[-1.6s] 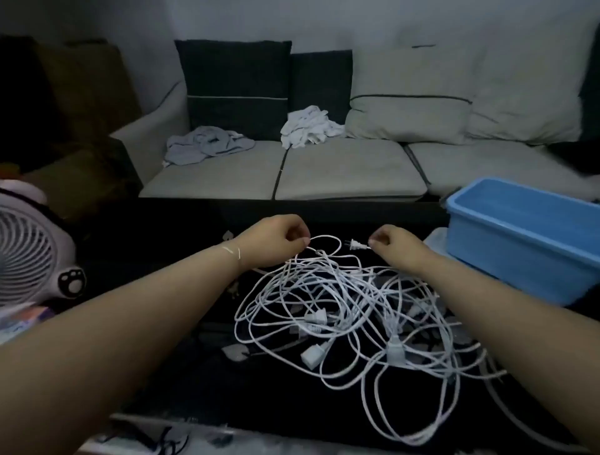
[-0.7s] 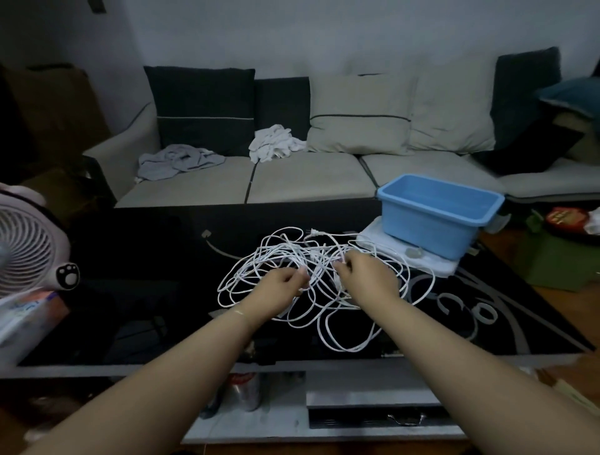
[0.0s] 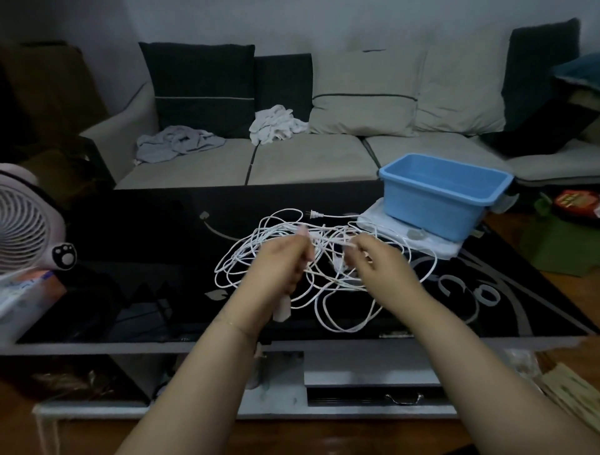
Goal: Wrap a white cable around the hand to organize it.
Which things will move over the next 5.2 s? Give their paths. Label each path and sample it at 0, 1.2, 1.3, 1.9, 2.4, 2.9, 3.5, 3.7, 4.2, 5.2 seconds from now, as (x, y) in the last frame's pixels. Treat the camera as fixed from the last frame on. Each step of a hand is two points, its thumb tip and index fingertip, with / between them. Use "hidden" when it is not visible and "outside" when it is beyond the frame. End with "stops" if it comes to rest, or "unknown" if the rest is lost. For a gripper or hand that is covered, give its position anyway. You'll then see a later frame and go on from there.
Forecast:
white extension cable: (323, 249) (326, 271) (330, 273) (309, 284) (293, 281) (330, 278) (302, 284) (300, 285) (324, 273) (307, 271)
left hand: (305, 225)/(310, 256) (328, 265)/(322, 296) (331, 271)/(337, 296) (314, 259)/(333, 274) (291, 244)/(312, 242) (330, 275)/(338, 305) (296, 244)/(316, 252) (300, 248)/(324, 262) (326, 271)/(318, 290) (308, 248)/(337, 250)
right hand: (342, 249)/(343, 259) (327, 272)/(333, 272) (330, 269)/(337, 266) (326, 278)/(310, 277) (299, 307)/(306, 305) (330, 274)/(336, 276) (311, 294)/(308, 281) (315, 302)/(312, 292) (314, 297)/(323, 291) (322, 274)/(311, 273)

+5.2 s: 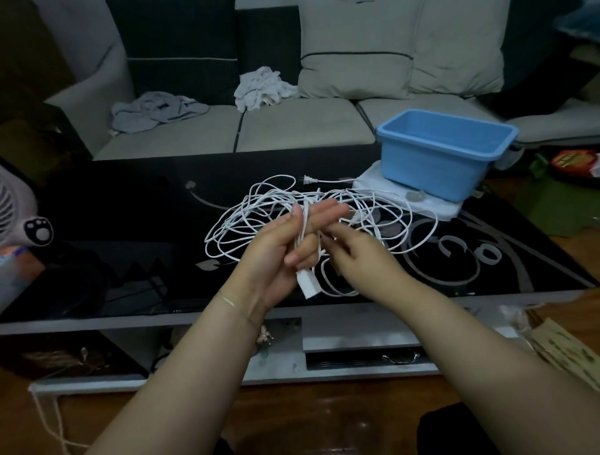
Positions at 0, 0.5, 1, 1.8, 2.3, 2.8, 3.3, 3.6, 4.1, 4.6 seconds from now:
white extension cable: (304, 233) (301, 215) (330, 239) (303, 246) (322, 246) (331, 233) (301, 244) (293, 216) (335, 241) (300, 241)
left hand: (306, 205)/(336, 207) (308, 214)/(312, 193) (338, 236)/(335, 252) (299, 205)/(320, 217) (321, 220)/(335, 251) (332, 222)/(339, 248) (295, 202)/(317, 200) (306, 218)/(304, 198) (348, 249)/(357, 257) (310, 213)/(327, 207)
right hand: (321, 236)/(309, 236) (305, 266)/(311, 268) (345, 219)/(367, 223) (313, 265)/(315, 266) (324, 246)/(328, 250) (338, 221)/(333, 226) (317, 257)/(307, 237) (305, 261)/(312, 258) (344, 224)/(351, 223) (314, 257)/(321, 256)

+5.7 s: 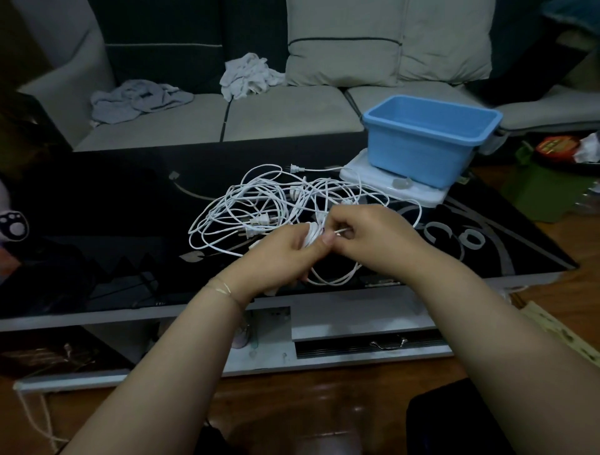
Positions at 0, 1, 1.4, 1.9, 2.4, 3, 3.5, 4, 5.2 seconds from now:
white extension cable: (315, 232) (273, 227) (287, 202) (310, 228) (306, 233) (290, 217) (273, 196) (304, 218) (284, 227)
left hand: (339, 231)/(316, 253) (283, 200)/(295, 187) (305, 199)/(306, 205) (331, 241)/(333, 242) (328, 231)/(333, 253) (283, 188)/(319, 193) (285, 199)/(294, 189) (337, 220)/(328, 215) (295, 203)/(311, 195)
right hand: (318, 238)/(334, 235) (302, 248)/(294, 231) (297, 248)/(289, 237) (314, 232)/(330, 229) (314, 225)/(330, 230) (316, 232)/(320, 238) (297, 252)/(300, 246) (320, 229)/(330, 244) (303, 245)/(314, 245)

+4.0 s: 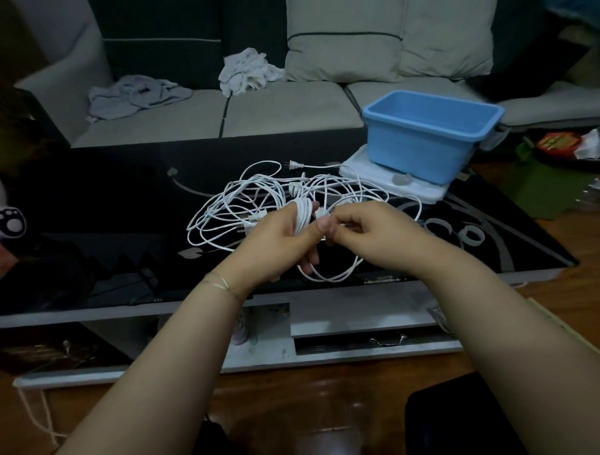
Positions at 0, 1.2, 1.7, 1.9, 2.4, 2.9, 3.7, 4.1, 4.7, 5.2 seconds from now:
white extension cable: (303, 214) (282, 224) (297, 203) (312, 228) (306, 217) (268, 217) (308, 221) (318, 225) (273, 213) (279, 194)
left hand: (335, 216)/(327, 211) (293, 199)/(309, 191) (321, 201)/(313, 214) (344, 242)/(325, 248) (313, 195)/(339, 225) (263, 182)/(289, 182) (335, 225)/(305, 244) (333, 222)/(339, 243) (268, 184)/(303, 185) (292, 189)/(307, 195)
right hand: (319, 225)/(329, 240) (301, 242)/(313, 242) (304, 245)/(309, 241) (315, 231)/(339, 229) (333, 205)/(339, 219) (302, 241)/(298, 229) (311, 250)/(316, 247) (341, 206)/(350, 209) (306, 221)/(307, 220) (304, 254)/(292, 247)

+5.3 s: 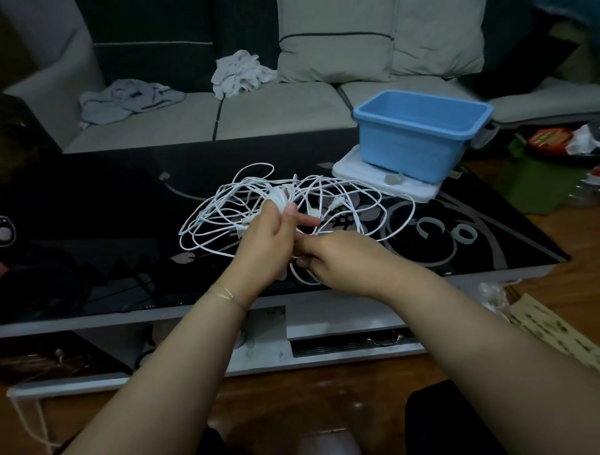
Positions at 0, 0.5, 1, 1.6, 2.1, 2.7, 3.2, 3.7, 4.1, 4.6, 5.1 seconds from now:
white extension cable: (280, 201) (311, 246) (311, 261) (358, 244) (350, 249) (346, 252) (341, 251) (341, 266) (345, 265) stops
grey velcro strap: (430, 225) (430, 225) (430, 225) (430, 225) (423, 222) (351, 199) (338, 233) (335, 244) (345, 241) (345, 256) (343, 264)
left hand: (294, 198)/(304, 212) (309, 201)/(341, 263) (321, 205)/(334, 268) (353, 208)/(350, 249) (340, 215)/(330, 245) (331, 212)/(338, 242) (330, 213)/(335, 243) (342, 228)/(326, 252) (355, 219)/(334, 235) (355, 231)/(354, 236) (343, 228)/(338, 242)
right hand: (294, 257)/(280, 247) (283, 259)/(309, 222) (308, 232)/(335, 248) (357, 200)/(378, 234) (418, 221)/(443, 220) (355, 207)/(356, 210) (331, 227)/(346, 222) (329, 253)/(317, 203) (335, 241)/(337, 216) (347, 254)/(345, 227) (345, 257)/(339, 231)

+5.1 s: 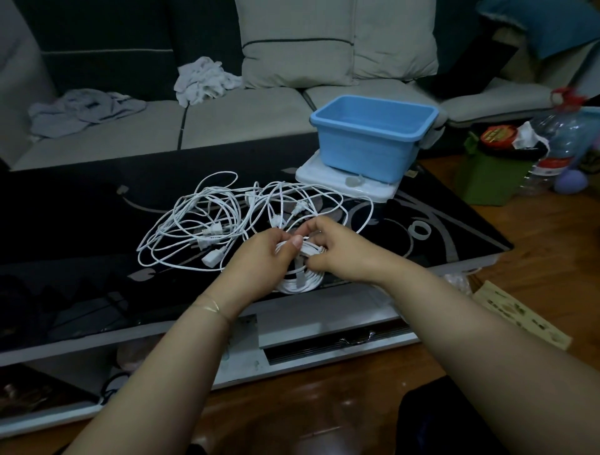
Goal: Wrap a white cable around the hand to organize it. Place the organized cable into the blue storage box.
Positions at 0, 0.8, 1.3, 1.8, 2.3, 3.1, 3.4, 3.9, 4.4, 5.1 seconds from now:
white extension cable: (302, 266) (288, 267) (289, 277) (292, 280) (295, 276) (299, 273) (295, 273) (302, 281) (313, 274) (376, 101)
grey velcro strap: (300, 269) (284, 261) (281, 253) (282, 251) (290, 227) (291, 249) (286, 245) (298, 260) (307, 257) (385, 103)
left hand: (299, 233)/(295, 247) (282, 224)/(274, 255) (288, 230)/(291, 254) (287, 242)/(290, 260) (285, 237)/(292, 253) (280, 235)/(282, 221) (279, 229)/(277, 227) (296, 224)/(283, 232) (302, 227)/(299, 229) (284, 201)/(276, 199)
right hand: (303, 262)/(296, 237) (289, 252)/(286, 224) (287, 241)/(284, 248) (279, 242)/(284, 244) (281, 230)/(292, 237) (279, 234)/(291, 221) (282, 229)/(289, 244) (290, 274)/(310, 271) (298, 261)/(303, 281) (370, 113)/(382, 117)

